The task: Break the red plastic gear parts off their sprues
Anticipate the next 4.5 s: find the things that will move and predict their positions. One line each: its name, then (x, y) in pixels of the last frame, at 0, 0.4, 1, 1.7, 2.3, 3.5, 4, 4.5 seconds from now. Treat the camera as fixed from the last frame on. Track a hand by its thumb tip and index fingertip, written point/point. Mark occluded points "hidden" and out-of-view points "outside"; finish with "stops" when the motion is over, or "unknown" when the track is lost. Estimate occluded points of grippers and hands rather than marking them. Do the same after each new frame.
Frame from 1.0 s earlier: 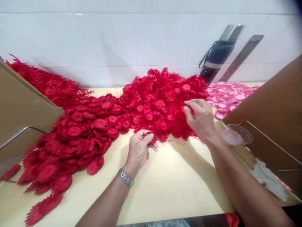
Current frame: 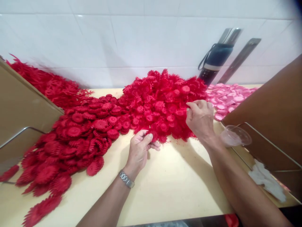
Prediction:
left hand: (155, 134)/(152, 136) (155, 134)/(156, 138) (152, 131)/(152, 139) (151, 132)/(151, 140) (155, 135)/(157, 140) (150, 132)/(150, 143) (154, 135)/(152, 136) (158, 137)/(153, 139)
right hand: (186, 109)/(183, 107) (153, 136)/(154, 137) (158, 133)/(149, 132) (176, 112)/(169, 107) (156, 135)/(156, 137) (151, 136)/(156, 142) (153, 136)/(156, 140) (154, 133)/(157, 143)

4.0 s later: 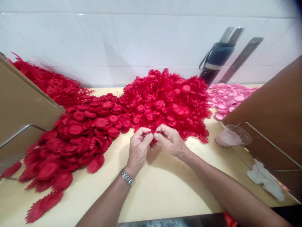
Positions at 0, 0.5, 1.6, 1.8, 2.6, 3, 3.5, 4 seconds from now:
left hand: (154, 134)/(152, 134) (158, 135)/(153, 137) (150, 131)/(151, 142) (153, 131)/(153, 142) (156, 135)/(156, 134) (152, 133)/(156, 140) (153, 134)/(153, 132) (155, 134)/(155, 139)
right hand: (153, 134)/(156, 139) (154, 132)/(157, 142) (160, 129)/(161, 135) (173, 117)/(170, 120) (154, 137)/(156, 143) (154, 137)/(155, 141) (157, 133)/(154, 133) (157, 134)/(155, 131)

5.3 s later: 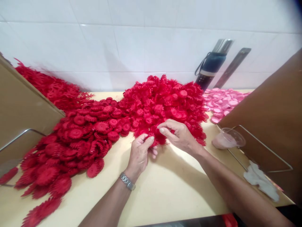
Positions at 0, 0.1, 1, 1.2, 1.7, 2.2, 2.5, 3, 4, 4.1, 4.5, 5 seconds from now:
red gear-shaped piece stack: (153, 140) (154, 140) (152, 141) (152, 140) (152, 140) (152, 139) (151, 140) (150, 136) (145, 137) (145, 137) (150, 140) (150, 140)
left hand: (157, 137)/(153, 141) (156, 137)/(152, 141) (151, 136)/(150, 144) (151, 136)/(150, 143) (151, 137)/(153, 139) (152, 138)/(152, 142) (151, 137)/(150, 141) (149, 134)/(148, 132) (144, 132)/(145, 134) (144, 132)/(145, 135) (149, 133)/(151, 141) (149, 134)/(152, 137)
right hand: (161, 129)/(158, 130) (156, 135)/(157, 138) (162, 128)/(164, 134) (169, 115)/(168, 119) (153, 136)/(154, 140) (154, 136)/(157, 140) (156, 135)/(158, 139) (162, 127)/(164, 133) (155, 132)/(159, 136) (155, 132)/(160, 136) (154, 135)/(162, 139) (153, 137)/(151, 140)

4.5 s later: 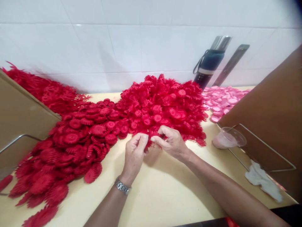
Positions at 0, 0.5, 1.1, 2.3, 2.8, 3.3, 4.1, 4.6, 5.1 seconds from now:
red gear-shaped piece stack: (149, 143) (149, 142) (149, 143) (141, 141) (141, 136) (140, 122) (148, 139) (147, 146) (147, 134)
left hand: (147, 136)/(149, 144) (147, 136)/(150, 140) (149, 135)/(149, 146) (142, 134)/(141, 140) (139, 131)/(144, 132) (142, 118)/(142, 115) (151, 135)/(143, 145) (153, 140)/(143, 149) (149, 129)/(145, 138)
right hand: (152, 137)/(161, 141) (151, 139)/(150, 142) (148, 143)/(150, 143) (162, 126)/(165, 127) (155, 134)/(155, 134) (159, 128)/(161, 134) (157, 132)/(155, 133) (158, 130)/(164, 139) (165, 120)/(172, 133)

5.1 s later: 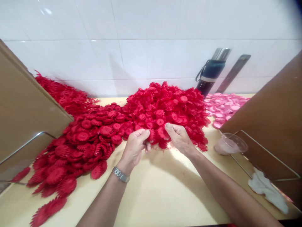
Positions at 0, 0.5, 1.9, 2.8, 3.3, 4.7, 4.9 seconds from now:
red gear-shaped piece stack: hidden hidden (85, 142) (129, 155) (234, 132) (235, 137) (237, 138)
left hand: (152, 130)/(149, 139) (141, 126)/(141, 135) (93, 188)/(102, 190) (133, 159)/(133, 157) (170, 152)/(166, 152) (168, 157)/(164, 157) (168, 156)/(164, 157)
right hand: (166, 123)/(173, 136) (166, 120)/(164, 120) (84, 145)/(84, 139) (131, 153)/(133, 152) (241, 130)/(237, 132) (238, 134)/(241, 139) (242, 134)/(243, 138)

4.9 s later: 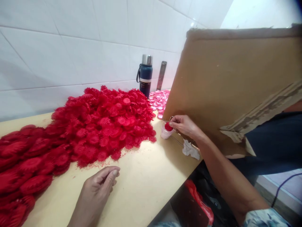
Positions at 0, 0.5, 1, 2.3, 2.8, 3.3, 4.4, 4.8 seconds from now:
red gear-shaped piece stack: (168, 127) (170, 125) (168, 124) (77, 179) hidden hidden hidden hidden
left hand: (118, 172)/(118, 172) (119, 172)/(118, 172) (117, 171)/(117, 172) (76, 158)/(84, 171) (45, 150)/(64, 135) (39, 152)/(67, 132) (42, 163)/(67, 137) unknown
right hand: (169, 123)/(171, 126) (171, 125)/(173, 128) (171, 126)/(171, 128) (83, 181)/(83, 187) (38, 150)/(35, 143) (48, 147)/(60, 127) (52, 172)/(60, 141) (59, 164)/(65, 138)

